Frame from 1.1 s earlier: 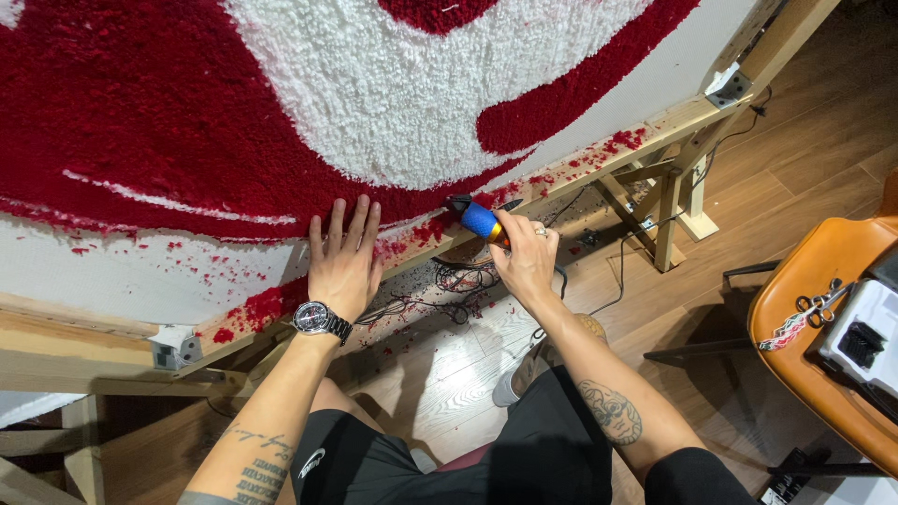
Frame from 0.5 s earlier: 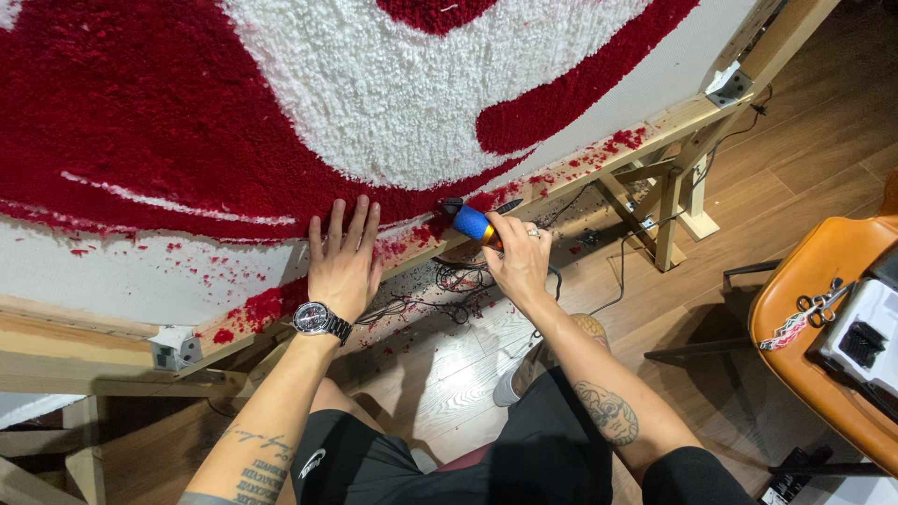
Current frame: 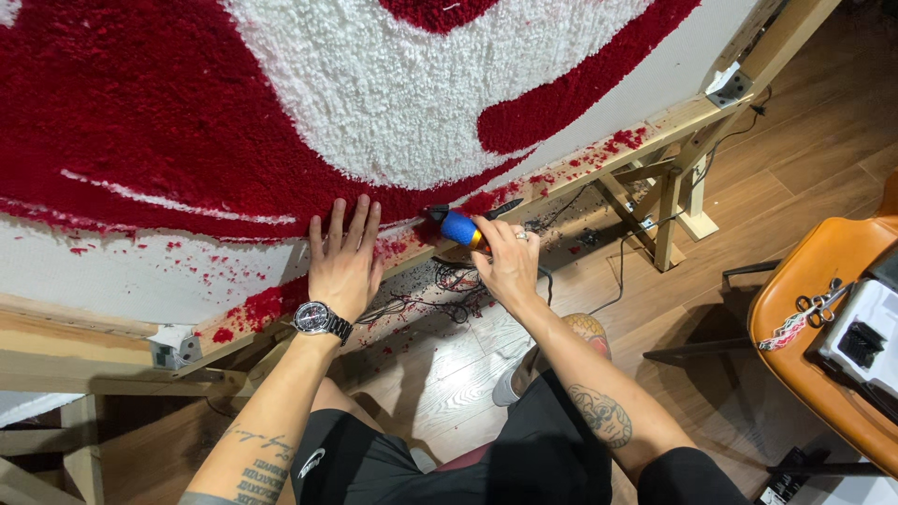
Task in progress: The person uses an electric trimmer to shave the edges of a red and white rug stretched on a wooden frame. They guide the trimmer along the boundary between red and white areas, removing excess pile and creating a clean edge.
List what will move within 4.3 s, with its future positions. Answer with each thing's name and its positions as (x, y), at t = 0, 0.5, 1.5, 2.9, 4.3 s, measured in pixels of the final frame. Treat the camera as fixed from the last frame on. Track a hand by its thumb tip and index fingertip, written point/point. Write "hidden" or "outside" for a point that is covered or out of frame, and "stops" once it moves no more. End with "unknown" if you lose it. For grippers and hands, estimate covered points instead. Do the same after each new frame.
blue and red electric trimmer: (473, 236) (495, 231) (490, 234) (464, 247) (443, 281)
left hand: (378, 257)/(380, 205) (377, 257)/(380, 204) (379, 256)/(381, 204) (379, 262)/(382, 213) (408, 266)/(401, 239)
right hand: (475, 254)/(474, 218) (493, 247)/(500, 216) (487, 252)/(495, 219) (462, 264)/(467, 232) (434, 278)/(434, 285)

